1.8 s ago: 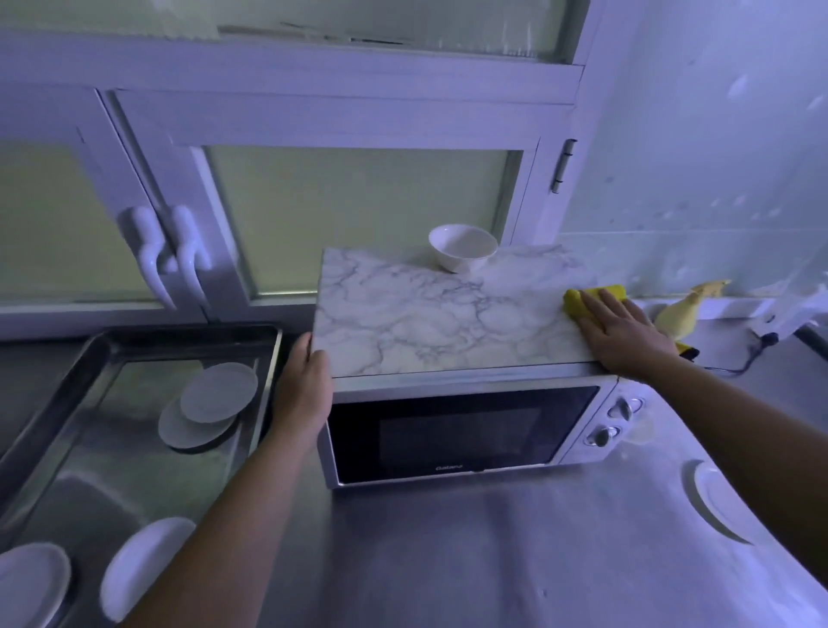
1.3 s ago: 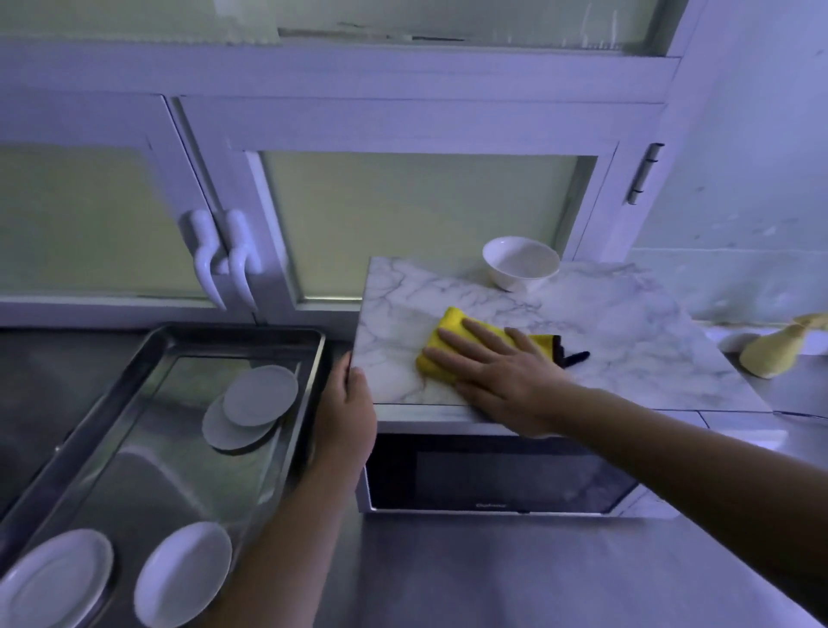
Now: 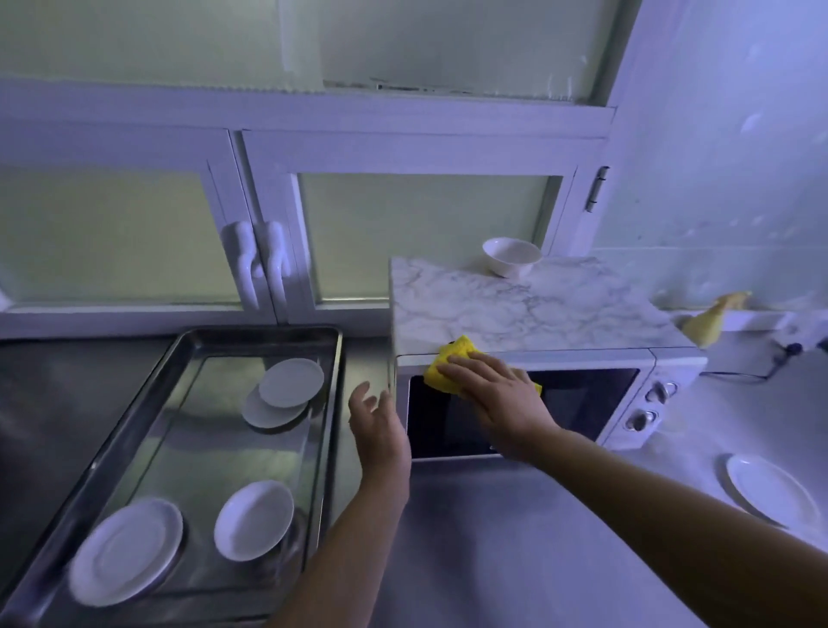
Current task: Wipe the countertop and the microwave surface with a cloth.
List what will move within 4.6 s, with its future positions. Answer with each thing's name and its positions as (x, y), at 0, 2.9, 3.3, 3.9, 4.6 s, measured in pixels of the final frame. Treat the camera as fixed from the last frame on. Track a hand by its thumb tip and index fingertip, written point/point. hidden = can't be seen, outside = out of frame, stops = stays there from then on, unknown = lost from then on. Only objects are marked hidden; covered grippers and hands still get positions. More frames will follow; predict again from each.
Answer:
yellow cloth with black trim: (459, 366) hidden (555, 376) (432, 390) (403, 462)
left hand: (384, 391)/(376, 377) (458, 322)/(440, 304) (448, 324)/(446, 304) (426, 321)/(448, 303) (430, 318)/(445, 304)

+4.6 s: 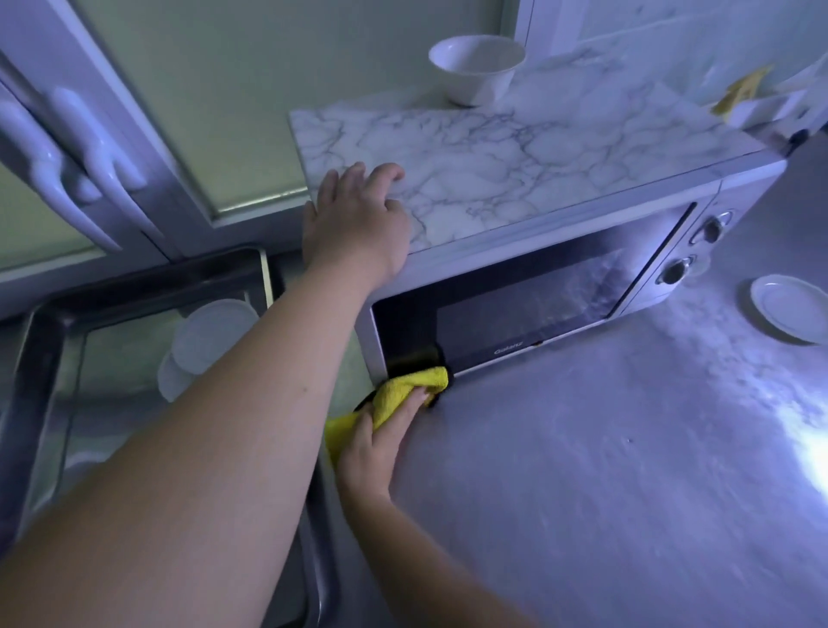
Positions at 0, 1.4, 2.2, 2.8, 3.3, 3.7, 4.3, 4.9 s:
yellow cloth with black trim: (392, 401) (503, 305) (470, 477) (650, 252) (547, 334) (414, 383) (511, 446) (648, 236)
right hand: (368, 406)/(420, 381) (491, 277)/(552, 293) (496, 428)/(461, 420) (622, 243)/(667, 247) (554, 312)/(548, 331) (421, 358)/(443, 378) (530, 410)/(484, 403) (597, 263)/(640, 230)

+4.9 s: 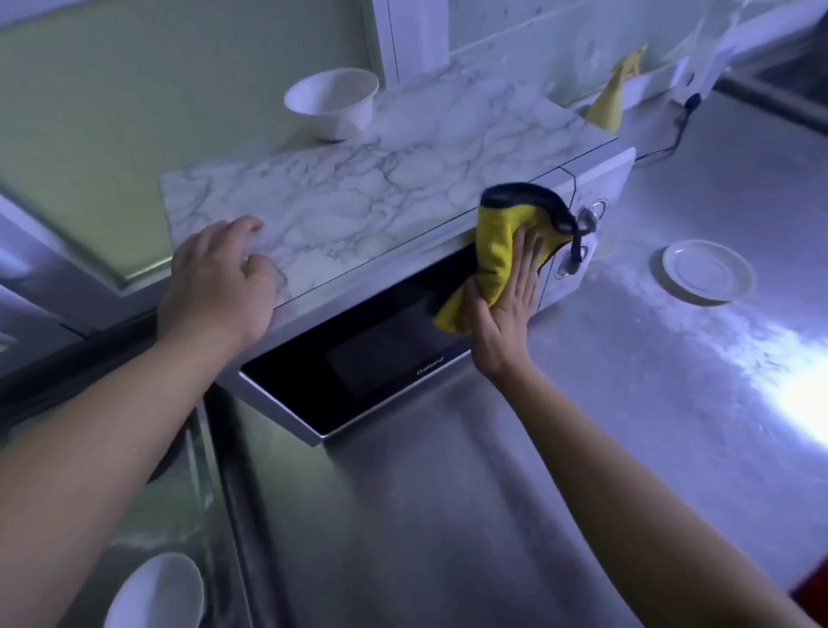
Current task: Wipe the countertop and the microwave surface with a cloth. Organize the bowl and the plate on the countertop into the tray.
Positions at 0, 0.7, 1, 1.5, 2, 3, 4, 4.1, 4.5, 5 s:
yellow cloth with black trim: (511, 246) (510, 327) (447, 363) (309, 458) (294, 431) (651, 468) (558, 408) stops
small white bowl: (333, 102) (333, 102) (333, 102) (333, 102) (333, 102) (333, 102) (333, 102) (333, 102) (337, 89) (382, 323)
left hand: (250, 258)/(257, 223) (251, 254)/(256, 219) (249, 254)/(255, 220) (247, 254)/(255, 220) (248, 252)/(255, 218) (251, 263)/(249, 242) (331, 111)/(317, 135) (320, 111)/(309, 131) (317, 110)/(308, 106) (318, 364)/(313, 337)
right hand: (475, 278)/(517, 235) (501, 319)/(530, 311) (436, 362)/(468, 348) (292, 456)/(326, 420) (262, 440)/(262, 400) (721, 504)/(681, 481) (531, 159)/(526, 152) (530, 162)/(532, 155) (532, 159)/(541, 155) (523, 297)/(505, 284)

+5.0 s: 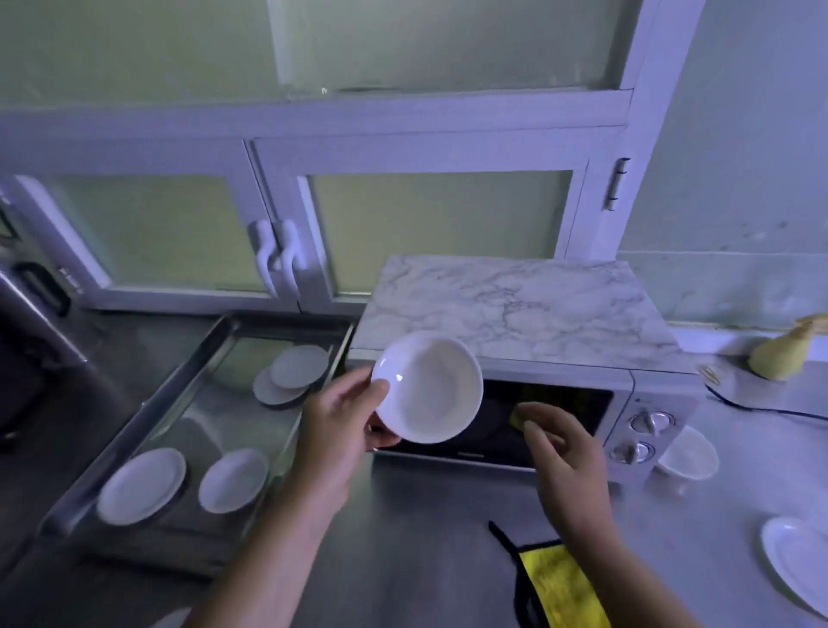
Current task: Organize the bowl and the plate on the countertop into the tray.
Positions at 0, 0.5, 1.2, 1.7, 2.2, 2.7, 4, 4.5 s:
yellow cloth with black trim: (559, 587) (559, 587) (559, 587) (559, 587) (559, 587) (559, 587) outside outside
small white bowl: (427, 387) outside outside (157, 578) (221, 470) (225, 495) hidden hidden
small white bowl: (172, 620) (172, 620) (172, 620) (167, 585) (229, 479) (231, 503) hidden hidden
left hand: (387, 385)/(392, 373) outside outside (117, 610)/(125, 566) (186, 494)/(200, 465) (182, 519)/(205, 488) outside/(608, 574) outside/(607, 590)
right hand: (525, 431)/(515, 414) (281, 611)/(247, 618) outside/(206, 625) (204, 571)/(185, 547) (260, 462)/(256, 449) (263, 484)/(258, 462) outside (695, 476)/(693, 476)

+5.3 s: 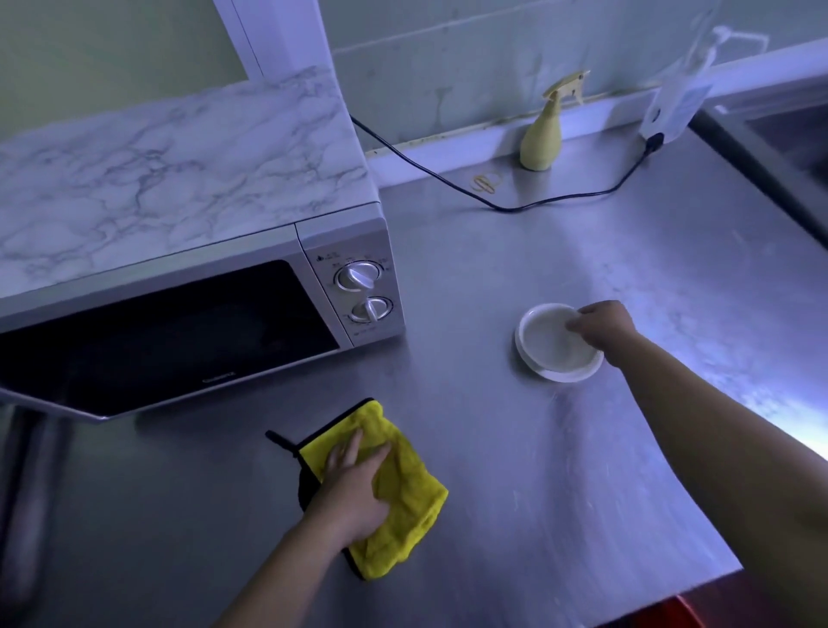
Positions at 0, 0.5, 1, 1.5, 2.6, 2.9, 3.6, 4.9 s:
yellow cloth with black trim: (375, 489) (389, 449) stops
small white bowl: (556, 338) (508, 419) outside outside outside outside outside outside
small white plate: (560, 350) (492, 411) outside outside outside outside outside outside
left hand: (380, 495)/(388, 438) (332, 499)/(340, 469) outside outside outside outside outside outside
right hand: (571, 324)/(571, 321) (533, 412)/(534, 417) outside outside outside/(15, 317) outside outside outside

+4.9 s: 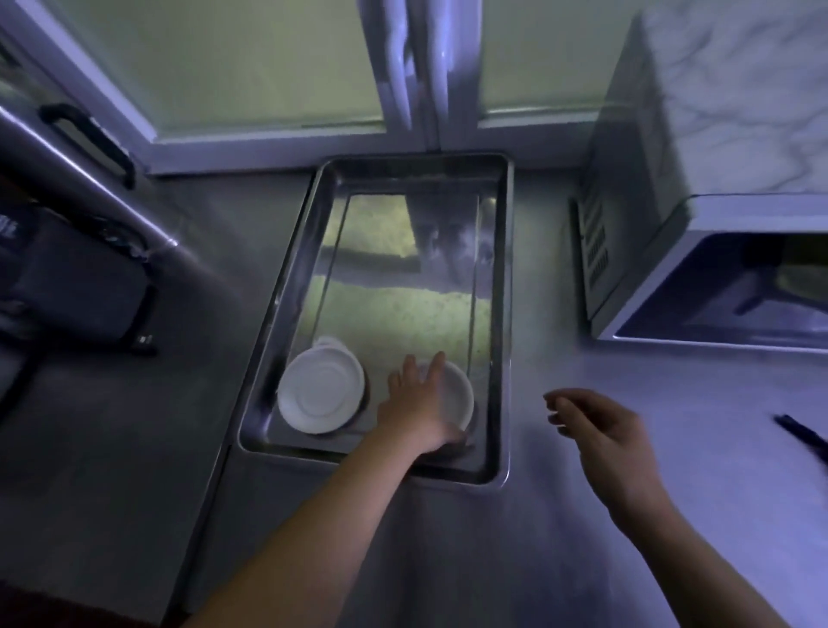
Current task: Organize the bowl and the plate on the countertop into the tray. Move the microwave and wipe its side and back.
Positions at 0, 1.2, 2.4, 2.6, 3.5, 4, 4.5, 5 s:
yellow cloth with black trim: (810, 438) (810, 438) outside outside outside outside outside outside
microwave with marble-patterned top: (718, 194) (718, 194) (718, 194) (718, 194) (718, 194) (733, 196) (745, 235) (771, 253)
small white bowl: (440, 398) (406, 399) stops
left hand: (470, 437)/(440, 351) outside outside outside outside/(747, 135) (762, 169)/(704, 176) outside/(752, 286) (790, 284)/(714, 259)
right hand: (563, 403)/(546, 399) outside unknown

